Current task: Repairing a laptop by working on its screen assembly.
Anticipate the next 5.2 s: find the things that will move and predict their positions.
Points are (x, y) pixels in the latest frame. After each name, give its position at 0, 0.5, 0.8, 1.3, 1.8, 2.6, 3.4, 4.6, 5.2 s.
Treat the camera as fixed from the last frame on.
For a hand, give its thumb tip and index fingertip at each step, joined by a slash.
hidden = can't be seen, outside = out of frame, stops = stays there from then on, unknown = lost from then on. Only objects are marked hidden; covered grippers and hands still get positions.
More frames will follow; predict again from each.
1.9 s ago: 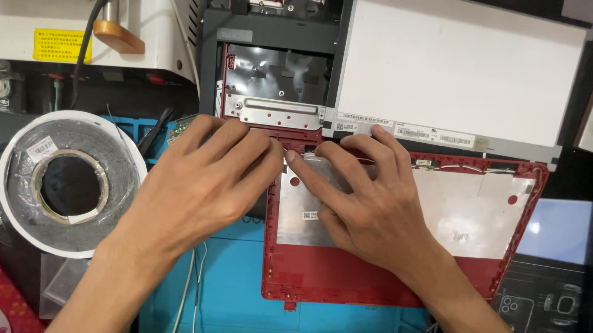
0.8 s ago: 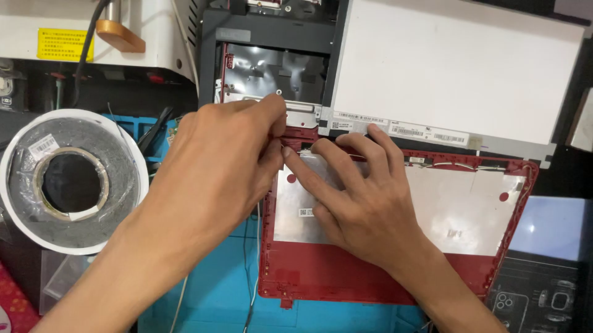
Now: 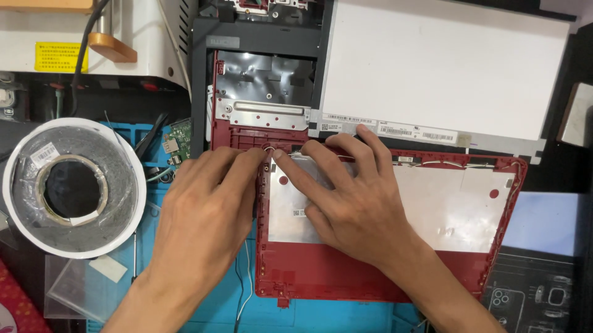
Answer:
red laptop screen back cover: (385, 223) (385, 223) (385, 223) (385, 223) (383, 224) (383, 225) (383, 227) (380, 227) (370, 238)
thin white antenna wire: (267, 152) (264, 152) (259, 157) (266, 159) (266, 157) (264, 160) (265, 167) (258, 174) (254, 173)
left hand: (247, 187)/(257, 155) (243, 169)/(254, 154) (248, 174)/(248, 162) (248, 197)/(256, 160) (243, 202)/(259, 161) (246, 179)/(260, 155) (257, 181)/(265, 154) (266, 191)/(246, 169) (248, 195)/(241, 197)
right hand: (315, 190)/(278, 156) (312, 190)/(274, 152) (310, 192)/(274, 148) (309, 191)/(273, 150) (307, 188)/(272, 149) (330, 181)/(274, 146) (330, 182)/(277, 148) (327, 184)/(268, 142) (323, 188)/(273, 148)

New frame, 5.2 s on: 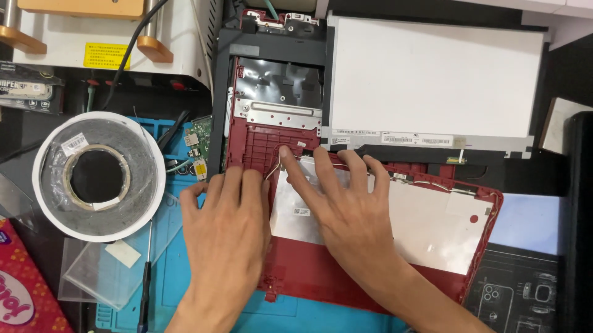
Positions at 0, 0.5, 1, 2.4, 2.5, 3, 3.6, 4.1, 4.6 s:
thin white antenna wire: (271, 173) (268, 173) (264, 180) (267, 183) (269, 184) (265, 178) (268, 174) (266, 181) (266, 185)
left hand: (264, 192)/(257, 194) (252, 196)/(256, 173) (262, 188)/(256, 188) (260, 205)/(263, 182) (262, 203)/(262, 186) (263, 189)/(257, 178) (256, 210)/(260, 174) (263, 213)/(265, 184) (262, 215)/(267, 185)
right hand: (332, 189)/(289, 150) (331, 191)/(290, 156) (330, 200)/(293, 171) (326, 197)/(276, 172) (325, 193)/(275, 173) (325, 197)/(273, 172) (326, 197)/(279, 172) (325, 197)/(280, 173) (329, 197)/(272, 176)

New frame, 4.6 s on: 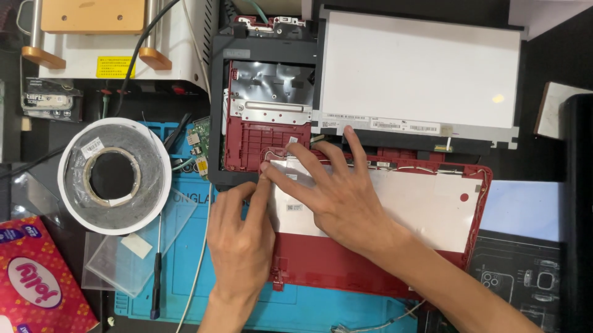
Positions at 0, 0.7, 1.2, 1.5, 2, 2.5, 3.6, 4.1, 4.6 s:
thin white antenna wire: (262, 175) (261, 185) (263, 185) (262, 186) (258, 190) (255, 192) (252, 192) (254, 191) (255, 187)
left hand: (260, 204)/(263, 175) (261, 208)/(256, 192) (261, 217)/(261, 191) (259, 218)/(260, 191) (256, 210)/(252, 196) (248, 206)/(242, 195) (245, 211)/(241, 197) (245, 212)/(244, 195) (246, 205)/(246, 186)
right hand: (323, 185)/(267, 166) (322, 185)/(262, 166) (318, 183)/(262, 167) (317, 182)/(266, 171) (309, 186)/(263, 183) (309, 186)/(264, 183) (312, 185)/(260, 179) stops

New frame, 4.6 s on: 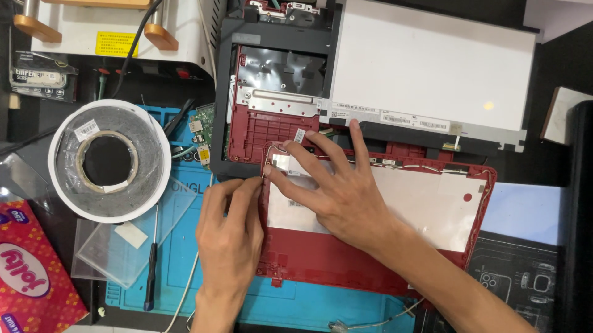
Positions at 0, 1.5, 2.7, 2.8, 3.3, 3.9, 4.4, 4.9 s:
thin white antenna wire: (263, 179) (263, 181) (263, 188) (263, 188) (260, 188) (259, 193) (258, 198) (258, 201)
left hand: (253, 197)/(255, 177) (243, 218)/(259, 184) (254, 213)/(258, 193) (251, 217)/(256, 193) (243, 208)/(250, 185) (251, 212)/(251, 196) (249, 225)/(253, 204) (250, 231)/(253, 206)

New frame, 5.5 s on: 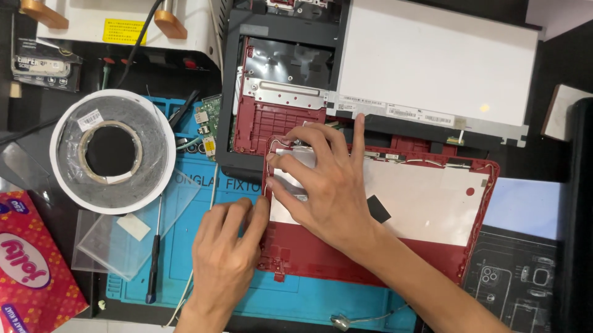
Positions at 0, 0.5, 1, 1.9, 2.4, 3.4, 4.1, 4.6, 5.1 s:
thin white antenna wire: (266, 194) (266, 196) (269, 201) (266, 191) (265, 196) (262, 208) (263, 211) (262, 218) (265, 223)
left hand: (251, 233)/(261, 198) (254, 230)/(263, 201) (266, 228)/(270, 207) (257, 209)/(258, 195) (262, 213)/(263, 202) (256, 226)/(255, 214) (246, 241)/(258, 215) (261, 243)/(258, 227) (266, 256)/(269, 225)
right hand: (272, 183)/(276, 166) (269, 185)/(275, 165) (269, 186)/(275, 165) (271, 187)/(275, 163) (278, 183)/(274, 166) (266, 191)/(272, 166) (266, 191)/(272, 166) (266, 191)/(272, 169) (264, 213)/(270, 165)

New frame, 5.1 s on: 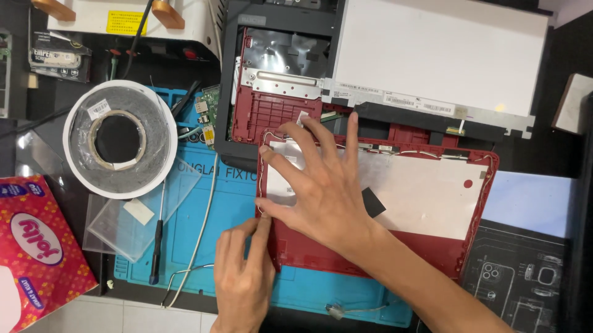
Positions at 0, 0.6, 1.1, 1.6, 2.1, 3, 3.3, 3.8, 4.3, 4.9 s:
red laptop screen back cover: (372, 208) (372, 208) (372, 208) (372, 208) (372, 208) (372, 208) (372, 208) (372, 208) (372, 208) (386, 201)
thin white antenna wire: (261, 212) (254, 219) (254, 223) (252, 226) (254, 229) (253, 232) (253, 232) (251, 223) (255, 224) (267, 216)
left hand: (262, 245)/(264, 213) (252, 251)/(250, 226) (254, 254)/(252, 229) (248, 252)/(246, 234) (251, 255)/(250, 236) (253, 251)/(248, 238) (252, 256)/(250, 240) (246, 227)/(247, 221) (253, 233)/(250, 222) (262, 231)/(262, 217)
right hand: (259, 201)/(265, 153) (257, 207)/(258, 154) (257, 207)/(260, 153) (258, 214)/(259, 151) (255, 218)/(256, 150) (254, 226)/(256, 150) (254, 226)/(256, 149) (251, 224)/(257, 151) (257, 218)/(264, 150) (289, 185)/(317, 114)

